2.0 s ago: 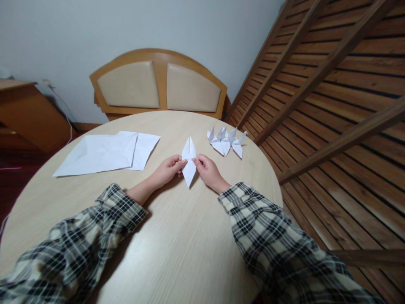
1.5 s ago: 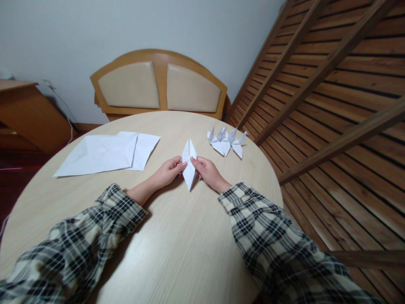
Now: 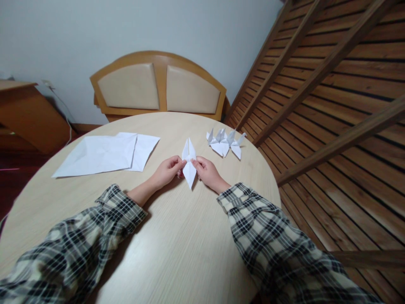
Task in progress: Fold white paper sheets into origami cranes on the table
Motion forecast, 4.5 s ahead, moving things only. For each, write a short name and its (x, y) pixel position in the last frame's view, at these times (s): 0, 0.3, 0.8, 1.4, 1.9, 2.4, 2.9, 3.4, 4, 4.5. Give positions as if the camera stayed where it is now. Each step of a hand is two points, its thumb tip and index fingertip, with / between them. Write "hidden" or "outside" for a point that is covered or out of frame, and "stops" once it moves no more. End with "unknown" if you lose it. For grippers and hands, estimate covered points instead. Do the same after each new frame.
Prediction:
white origami crane: (189, 163) (189, 164) (195, 174) (197, 178) (198, 179) stops
left hand: (187, 162)/(182, 169) (188, 162)/(182, 170) (194, 171)/(186, 178) (187, 161)/(188, 160) (188, 162)/(190, 162) (188, 164)/(190, 162) (186, 168)/(185, 163) (189, 168)/(186, 163) (186, 164)/(186, 163) (185, 164)/(185, 164)
right hand: (191, 159)/(194, 169) (190, 159)/(195, 169) (191, 159)/(193, 166) (187, 165)/(185, 171) (186, 166)/(182, 172) (186, 167)/(182, 171) (184, 168)/(184, 173) (184, 168)/(183, 175) (186, 164)/(189, 172) (187, 166)/(189, 172)

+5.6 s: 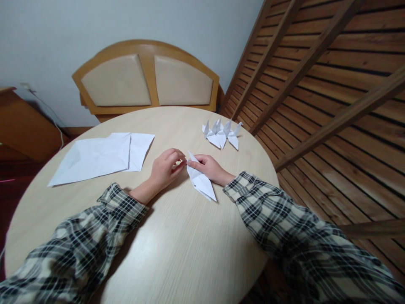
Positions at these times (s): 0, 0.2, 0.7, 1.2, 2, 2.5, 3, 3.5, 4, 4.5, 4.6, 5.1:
white origami crane: (201, 178) (200, 178) (200, 177) (200, 176) (196, 175) (189, 167) (188, 169) (185, 162) (190, 152) (182, 152) (180, 152) (182, 156)
left hand: (184, 162)/(184, 162) (185, 161)/(184, 162) (185, 161)/(183, 162) (186, 162)/(184, 162) (185, 159)/(182, 166) (175, 149)/(176, 158) (177, 150)/(175, 161) (173, 147)/(172, 154) (185, 156)/(182, 167) (177, 150)/(176, 159) (175, 149)/(176, 159) (179, 153)/(178, 161)
right hand: (186, 163)/(189, 169) (187, 161)/(191, 168) (189, 158)/(189, 164) (190, 157)/(193, 163) (189, 158)/(191, 165) (188, 161)/(189, 162) (187, 163)/(187, 164) (187, 165)/(190, 162) (192, 155)/(197, 154) (192, 159)/(192, 155) (194, 156)/(192, 152) (191, 157)/(188, 163)

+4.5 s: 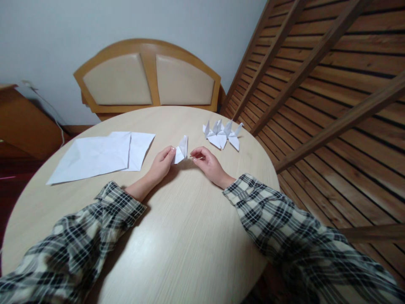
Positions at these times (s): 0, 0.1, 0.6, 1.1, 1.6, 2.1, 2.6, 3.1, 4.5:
white origami crane: (182, 151) (179, 151) (181, 156) (184, 159) (184, 157) (187, 160) (188, 160) (190, 158) (192, 159)
left hand: (176, 150)/(175, 159) (175, 149)/(175, 158) (179, 152)/(178, 160) (178, 153)/(177, 163) (177, 154)/(178, 161) (179, 157)/(180, 163) (181, 156)/(181, 164) (184, 156)/(181, 165) (187, 161)/(188, 165)
right hand: (191, 158)/(191, 155) (194, 155)/(192, 152) (191, 156)/(188, 163) (192, 156)/(196, 161) (196, 150)/(196, 154) (189, 157)/(190, 157) (191, 153)/(192, 163) (198, 147)/(202, 162) (193, 155)/(192, 156)

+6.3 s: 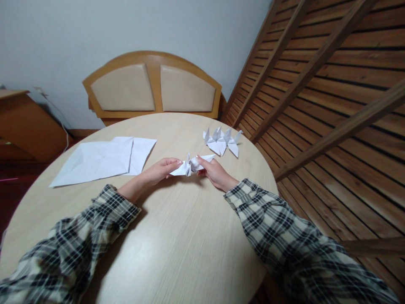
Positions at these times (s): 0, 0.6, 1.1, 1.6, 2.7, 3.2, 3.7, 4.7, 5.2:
white origami crane: (190, 166) (192, 162) (189, 169) (191, 159) (189, 161) (189, 163) (190, 165) (185, 154) (219, 139)
left hand: (183, 163)/(183, 171) (183, 159)/(183, 167) (182, 166)/(178, 174) (181, 157)/(180, 165) (181, 158)/(179, 168) (180, 160)/(181, 166) (182, 161)/(184, 169) (164, 146)/(162, 155) (162, 151)/(166, 147)

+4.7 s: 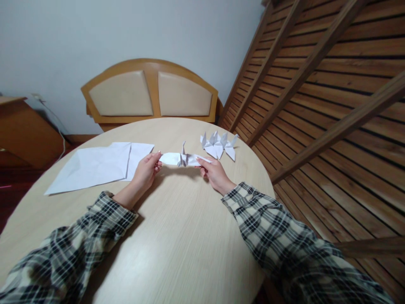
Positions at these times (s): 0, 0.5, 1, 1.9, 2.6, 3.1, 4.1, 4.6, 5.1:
white origami crane: (182, 159) (215, 144) (235, 153) hidden (235, 159) stops
creased white paper sheet: (92, 167) (92, 167) (92, 167) (92, 167) (88, 166) (82, 169) (128, 153) (165, 170) (174, 163)
left hand: (162, 152)/(160, 160) (160, 156)/(163, 153) (162, 157)/(164, 154) (158, 166)/(162, 161) (132, 168)/(120, 170) (127, 167)/(117, 168) (148, 166)/(145, 174) (192, 194)/(187, 199) (147, 158)/(142, 152)
right hand: (196, 158)/(197, 164) (230, 147)/(231, 150) (241, 160)/(248, 161) (214, 146)/(216, 153) (190, 163)/(191, 169) (191, 164)/(192, 169) (190, 163)/(189, 169) (183, 170)/(186, 173) (194, 162)/(194, 161)

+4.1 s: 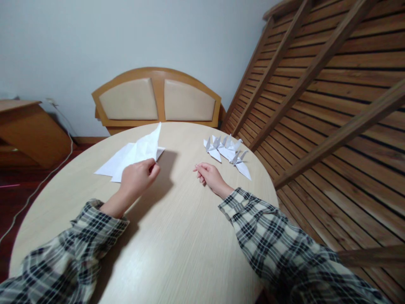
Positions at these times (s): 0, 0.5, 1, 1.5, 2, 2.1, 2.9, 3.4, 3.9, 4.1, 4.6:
creased white paper sheet: (139, 154) (173, 171) (181, 164) (182, 167) (183, 165) (182, 165) (181, 173) (180, 164) (173, 166) (169, 167) (182, 178)
left hand: (156, 167)/(153, 175) (197, 194)/(192, 200) (156, 160)/(151, 154) (165, 167)/(163, 168) (163, 166)/(162, 165) (161, 166)/(162, 164) (160, 168)/(158, 168) (148, 157)/(152, 153) (174, 166)/(177, 165) (175, 170)/(173, 165) (183, 178)/(184, 170)
right hand: (195, 165)/(194, 171) (189, 172)/(191, 175) (199, 164)/(199, 164) (200, 165)/(200, 164) (201, 165)/(200, 163) (201, 165)/(200, 164) (203, 166)/(201, 164) (209, 166)/(209, 162) (202, 167)/(197, 165) (199, 171)/(194, 171) (193, 168)/(192, 176)

